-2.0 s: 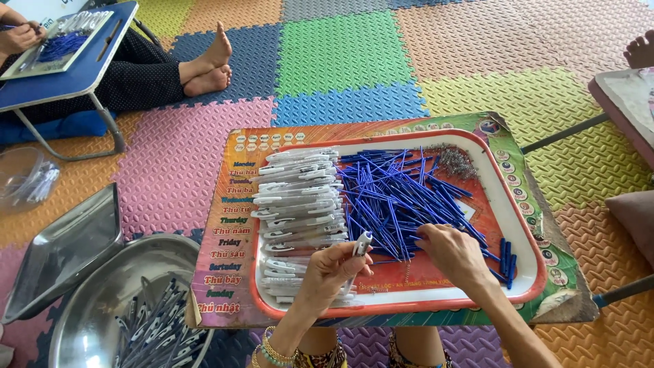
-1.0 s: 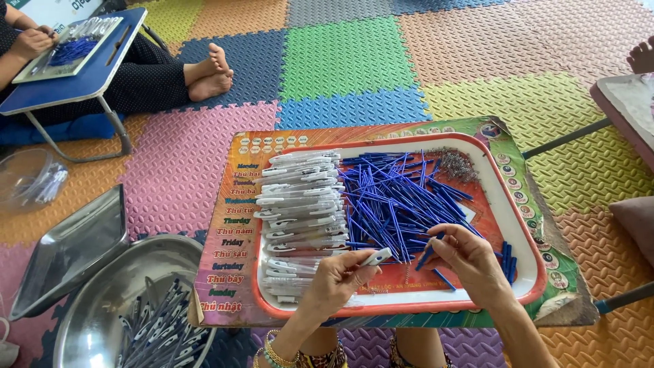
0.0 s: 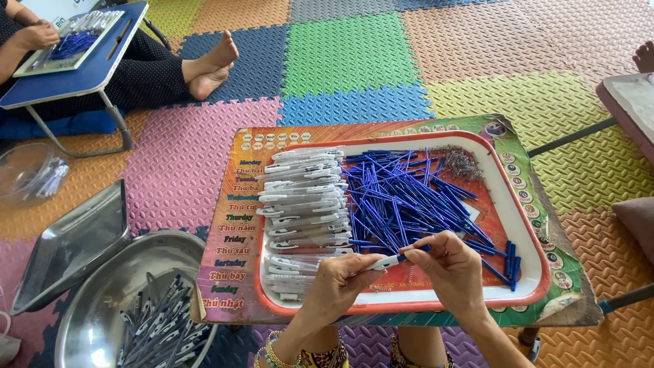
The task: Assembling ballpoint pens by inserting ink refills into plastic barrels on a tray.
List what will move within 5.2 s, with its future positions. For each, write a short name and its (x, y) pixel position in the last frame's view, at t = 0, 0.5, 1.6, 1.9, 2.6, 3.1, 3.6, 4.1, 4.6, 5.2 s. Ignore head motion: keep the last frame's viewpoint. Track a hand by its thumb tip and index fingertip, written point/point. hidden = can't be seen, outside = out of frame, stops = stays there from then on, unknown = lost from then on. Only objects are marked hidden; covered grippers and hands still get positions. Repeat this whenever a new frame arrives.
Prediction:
white pen barrel: (379, 264) (372, 258) (377, 262) (379, 262) (295, 260) hidden hidden hidden hidden hidden
short blue pen plunger: (414, 252) (396, 247) (396, 256) hidden hidden hidden hidden hidden hidden hidden
blue ink refill: hidden hidden hidden hidden hidden hidden (471, 242) (472, 253) (457, 261) (451, 259)
left hand: (380, 276)/(386, 258) (376, 272)/(380, 251) (377, 277)/(381, 258) (380, 278)/(385, 259) (297, 273)/(301, 250) (196, 282)/(176, 258) (411, 280)/(403, 272) (406, 273)/(415, 267) (413, 280)/(423, 267) (324, 238)/(330, 232)
right hand: (410, 257)/(414, 246) (405, 263)/(409, 239) (400, 259)/(394, 249) (400, 260)/(400, 252) (426, 259)/(430, 222) (463, 238)/(465, 228) (461, 259)/(459, 250) (454, 265)/(452, 258) (438, 275)/(436, 263) (435, 270)/(436, 263)

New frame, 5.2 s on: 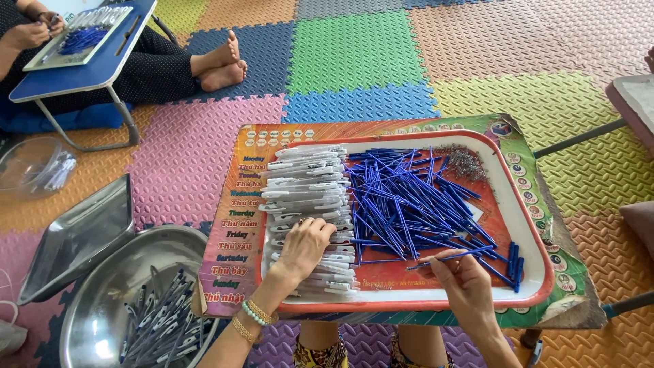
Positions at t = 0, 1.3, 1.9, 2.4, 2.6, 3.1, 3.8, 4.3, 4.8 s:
blue ink refill: (451, 258) (429, 264) (433, 250) hidden hidden hidden hidden hidden hidden
white pen barrel: hidden (346, 236) (384, 257) (381, 254) (384, 255) (388, 263) (384, 266) (382, 266) (378, 263)
short blue pen plunger: hidden hidden hidden hidden (493, 235) (442, 241) (421, 248) (415, 253) (409, 248)
left hand: (324, 235)/(330, 228) (318, 229)/(320, 220) (388, 268)/(388, 248) (385, 272)/(390, 254) (386, 274)/(390, 253) (390, 278)/(395, 255) (385, 283)/(393, 260) (382, 281)/(390, 260) (381, 278)/(385, 256)
right hand: (434, 268)/(435, 261) (399, 264)/(406, 256) (409, 262)/(414, 251) (497, 257)/(493, 247) (484, 253)/(490, 249) (437, 244)/(439, 242) (410, 260)/(406, 239) (419, 255)/(415, 241) (399, 255)/(412, 243)

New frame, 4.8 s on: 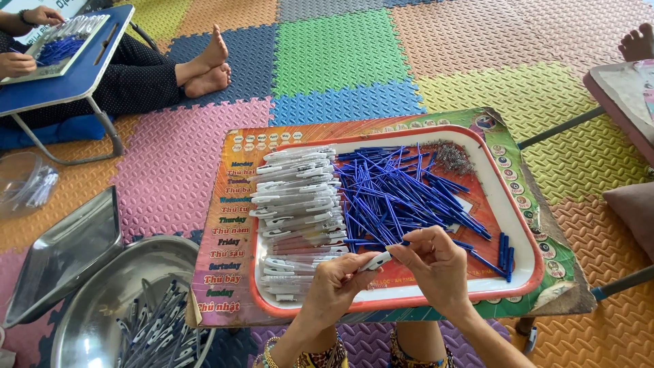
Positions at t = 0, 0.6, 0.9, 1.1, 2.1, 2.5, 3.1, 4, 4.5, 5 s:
white pen barrel: (373, 263) (364, 264) (362, 266) (361, 265) (369, 264) (365, 264) (134, 293) hidden hidden hidden
short blue pen plunger: (403, 245) (410, 240) (397, 246) (394, 248) (388, 255) hidden hidden hidden hidden hidden
left hand: (376, 277)/(379, 255) (368, 279)/(371, 257) (367, 279)/(371, 257) (366, 278)/(371, 256) (371, 279)/(377, 257) (371, 280)/(374, 257) (146, 299)/(125, 285) (348, 260)/(353, 245) (332, 269)/(337, 248) (368, 278)/(372, 273)
right hand: (393, 253)/(406, 241) (427, 232)/(435, 229) (414, 239)/(420, 236) (409, 244)/(416, 241) (393, 253)/(396, 247) (382, 263)/(379, 254) (437, 270)/(438, 252) (411, 236)/(413, 220) (419, 240)/(412, 226) (420, 238)/(421, 234)

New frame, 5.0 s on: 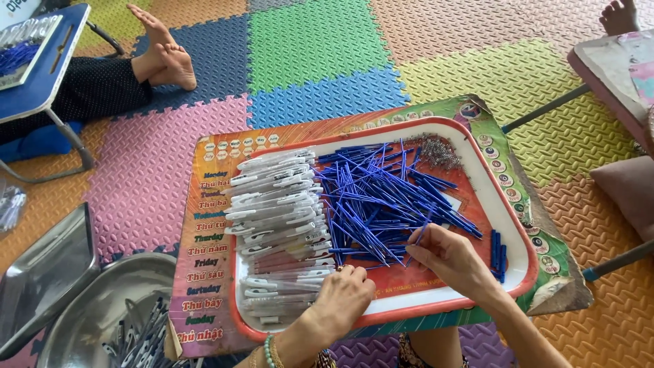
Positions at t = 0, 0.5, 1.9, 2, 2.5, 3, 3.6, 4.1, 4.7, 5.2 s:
blue ink refill: (420, 235) (432, 248) (424, 268) (434, 263) (437, 262) (437, 266) (436, 278) (420, 285) hidden hidden
white pen barrel: hidden hidden hidden hidden hidden (286, 256) (318, 253) (336, 264) (354, 272) (364, 273)
left hand: (358, 296)/(362, 290) (368, 284)/(373, 274) (380, 291)/(383, 276) (373, 295)/(380, 274) (301, 293)/(302, 280) (289, 259)/(291, 239) (301, 250)/(303, 239) (322, 264)/(338, 261) (365, 292)/(368, 270) (371, 287)/(374, 263)
right hand: (409, 254)/(409, 249) (414, 262)/(412, 257) (407, 277)/(405, 273) (415, 270)/(414, 266) (418, 270)/(418, 263) (410, 274)/(413, 264) (409, 279)/(416, 268) (380, 285)/(393, 278) (444, 252)/(440, 235) (429, 266)/(432, 250)

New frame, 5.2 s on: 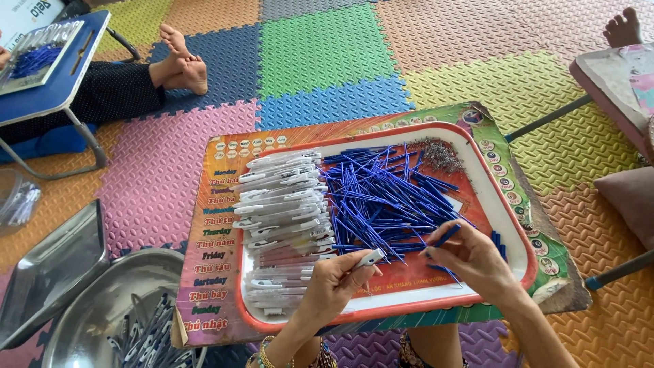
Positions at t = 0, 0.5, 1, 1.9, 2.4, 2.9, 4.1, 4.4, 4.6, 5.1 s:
white pen barrel: (367, 261) (373, 267) (369, 271) (368, 267) (302, 270) hidden hidden hidden hidden hidden
short blue pen plunger: (442, 239) (414, 248) (400, 256) (385, 257) hidden hidden hidden hidden hidden hidden
blue ink refill: hidden hidden hidden hidden hidden hidden (435, 263) (431, 266) (421, 273) (411, 270)
left hand: (373, 274)/(377, 252) (378, 282)/(384, 258) (376, 287)/(382, 262) (373, 284)/(378, 266) (308, 284)/(310, 258) (161, 308)/(135, 283) (377, 283)/(384, 272) (375, 283)/(381, 271) (375, 284)/(378, 270) (322, 298)/(324, 279)
right hand: (430, 258)/(433, 242) (402, 263)/(401, 253) (403, 257)/(401, 245) (394, 269)/(390, 248) (435, 250)/(428, 231) (434, 258)/(440, 246) (419, 274)/(421, 263) (416, 275)/(419, 265) (401, 281)/(404, 273) (397, 276)/(399, 271)

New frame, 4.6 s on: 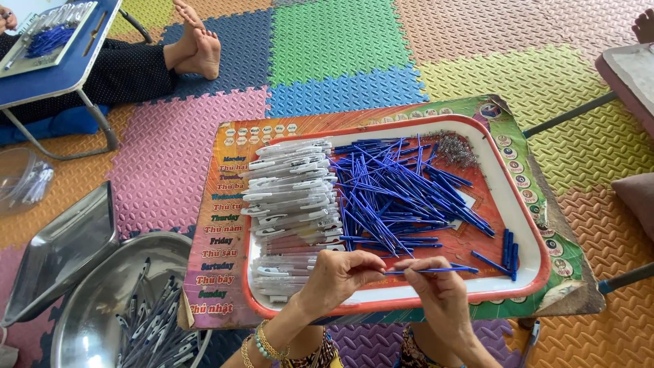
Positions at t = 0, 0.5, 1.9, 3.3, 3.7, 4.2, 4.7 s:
short blue pen plunger: (490, 263) (490, 263) (449, 262) (412, 247) (409, 249) (407, 248) (396, 249)
left hand: (382, 280)/(386, 266) (327, 291)/(330, 272) (373, 271)/(380, 252) (371, 275)/(380, 251) (369, 275)/(378, 250) (370, 274)/(378, 252) (374, 272)/(383, 247)
right hand: (408, 278)/(411, 270) (403, 273)/(406, 268) (459, 270)/(445, 250) (417, 254)/(420, 235) (417, 254)/(413, 233) (407, 256)/(407, 237) (394, 270)/(399, 245)

